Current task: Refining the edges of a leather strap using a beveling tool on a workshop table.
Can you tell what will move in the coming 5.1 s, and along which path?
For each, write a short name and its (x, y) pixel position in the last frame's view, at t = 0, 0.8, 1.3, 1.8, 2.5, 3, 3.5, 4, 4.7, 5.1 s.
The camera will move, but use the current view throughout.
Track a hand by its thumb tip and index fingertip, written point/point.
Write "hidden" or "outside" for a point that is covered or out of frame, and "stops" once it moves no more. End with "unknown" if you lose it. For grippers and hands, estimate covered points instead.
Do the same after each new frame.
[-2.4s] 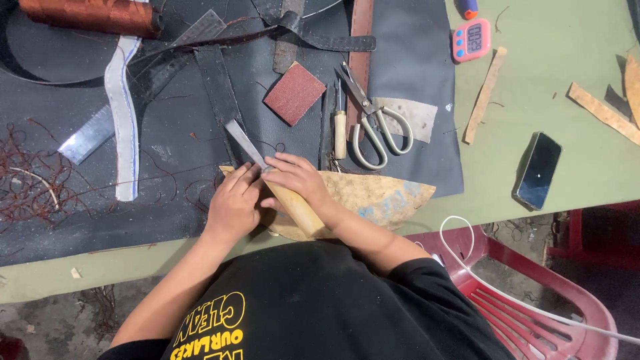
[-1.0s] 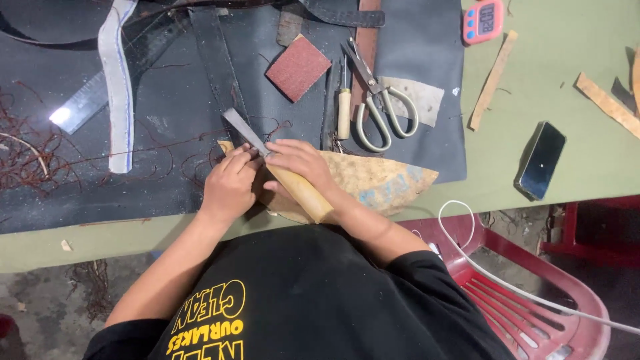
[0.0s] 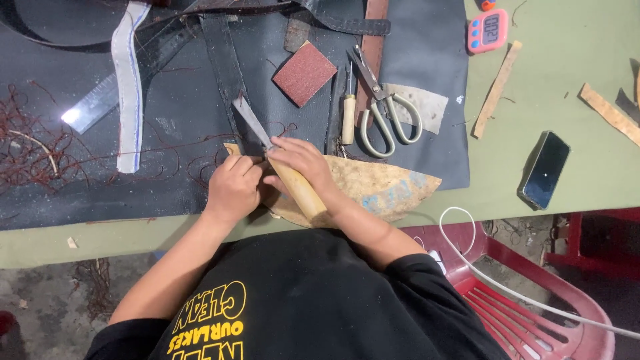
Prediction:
wooden-handled beveling blade: (281, 165) (287, 182) (285, 179) (277, 162) (277, 165) (278, 173) (281, 174) (283, 168) (297, 194) (291, 181)
right hand: (263, 181)/(266, 155) (273, 198)/(275, 174) (272, 196)/(274, 172) (262, 180)/(267, 154) (261, 184)/(265, 156) (266, 193)/(266, 166) (267, 194)/(269, 165) (269, 185)/(273, 157) (281, 211)/(283, 183) (277, 198)/(279, 170)

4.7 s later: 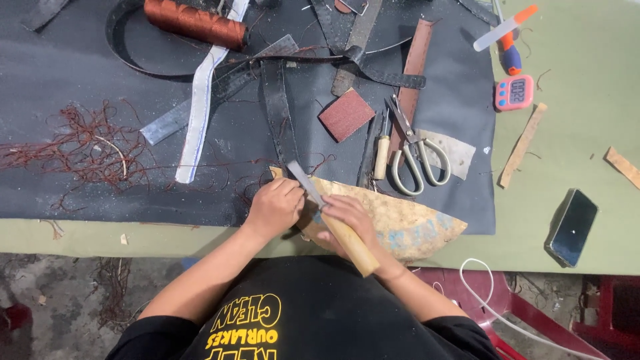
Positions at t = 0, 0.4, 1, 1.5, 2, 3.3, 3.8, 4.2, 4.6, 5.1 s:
wooden-handled beveling blade: (332, 219) (328, 207) (332, 223) (329, 217) (330, 215) (329, 216) (327, 217) (327, 218) (316, 201) (316, 205)
black leather strap: (277, 112) (274, 113) (271, 115) (268, 117) (269, 115) (259, 127) (259, 125) (252, 124) stops
left hand: (300, 196)/(299, 195) (296, 204)/(299, 194) (302, 214)/(302, 194) (300, 216)/(302, 195) (300, 214)/(302, 195) (305, 208)/(302, 196) stops
right hand: (315, 234)/(321, 207) (313, 221)/(318, 195) (317, 239)/(321, 214) (314, 232)/(319, 210) (314, 231)/(321, 206) (311, 227)/(320, 204) (311, 229)/(318, 207) (309, 231)/(313, 207) (300, 215)/(306, 191) (303, 220)/(307, 197)

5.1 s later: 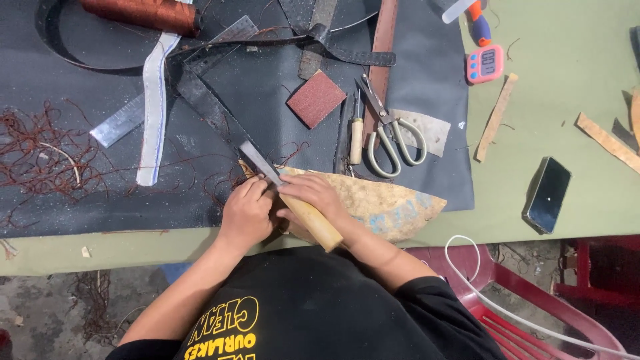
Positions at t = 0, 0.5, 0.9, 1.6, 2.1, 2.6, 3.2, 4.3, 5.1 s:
wooden-handled beveling blade: (289, 197) (292, 196) (303, 206) (309, 207) (336, 206) (344, 206) (299, 183) (294, 176) (306, 196)
black leather strap: (214, 116) (214, 117) (215, 116) (214, 113) (227, 125) (247, 95) (238, 97) (241, 96) (244, 94)
left hand: (276, 202)/(272, 190) (276, 200)/(275, 189) (277, 201)/(276, 191) (279, 201)/(276, 190) (253, 175)/(243, 159) (270, 138)/(263, 115) (266, 170)/(244, 108) (265, 169)/(246, 111) (270, 168)/(248, 111)
right hand: (277, 213)/(278, 190) (280, 214)/(282, 188) (290, 222)/(290, 197) (289, 212)/(289, 193) (316, 213)/(322, 190) (321, 208)/(330, 189) (282, 194)/(286, 171) (278, 192)/(282, 165) (291, 211)/(295, 185)

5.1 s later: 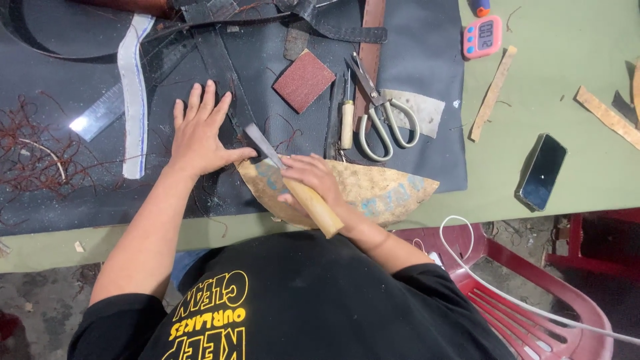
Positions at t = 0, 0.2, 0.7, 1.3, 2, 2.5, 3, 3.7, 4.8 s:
wooden-handled beveling blade: (293, 182) (279, 155) (291, 170) (281, 165) (289, 179) (284, 171) (284, 166) (287, 181) (288, 184)
right hand: (278, 197)/(281, 171) (264, 169)/(266, 144) (274, 183)/(277, 158) (264, 181)/(268, 154) (274, 195)/(276, 169) (268, 185)/(271, 162) (267, 180)/(270, 155) (273, 194)/(273, 171) (272, 197)/(274, 173)

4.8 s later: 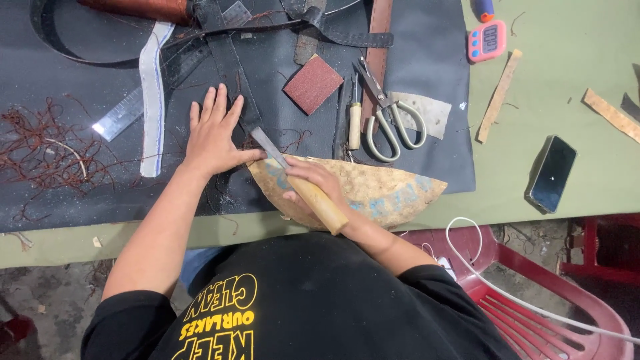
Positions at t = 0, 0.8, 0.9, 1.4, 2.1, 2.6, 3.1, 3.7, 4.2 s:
left hand: (264, 156)/(241, 97) (254, 148)/(243, 104) (255, 148)/(242, 103) (256, 149)/(241, 103) stops
right hand: (282, 194)/(285, 170) (275, 189)/(282, 169) (279, 192)/(285, 171) (280, 186)/(284, 165) (280, 192)/(283, 172) (282, 194)/(285, 173) (283, 187)/(285, 166) (275, 173)/(277, 155) (279, 190)/(283, 170)

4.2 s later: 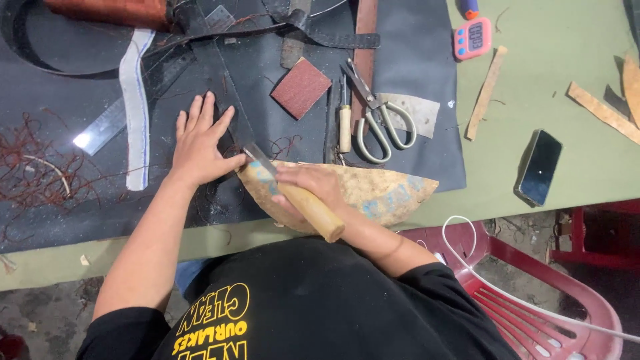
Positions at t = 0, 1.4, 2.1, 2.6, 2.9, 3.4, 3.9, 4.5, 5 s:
wooden-handled beveling blade: (291, 193) (284, 183) (283, 186) (280, 184) (270, 174) (270, 174) (270, 174) (270, 174) (264, 175)
right hand: (272, 198)/(275, 178) (272, 191)/(268, 173) (268, 199)/(269, 177) (267, 192)/(268, 181) (304, 151)/(291, 141) (467, 50)/(522, 42) (452, 48)/(487, 27) (457, 52)/(503, 31) (286, 196)/(250, 193)

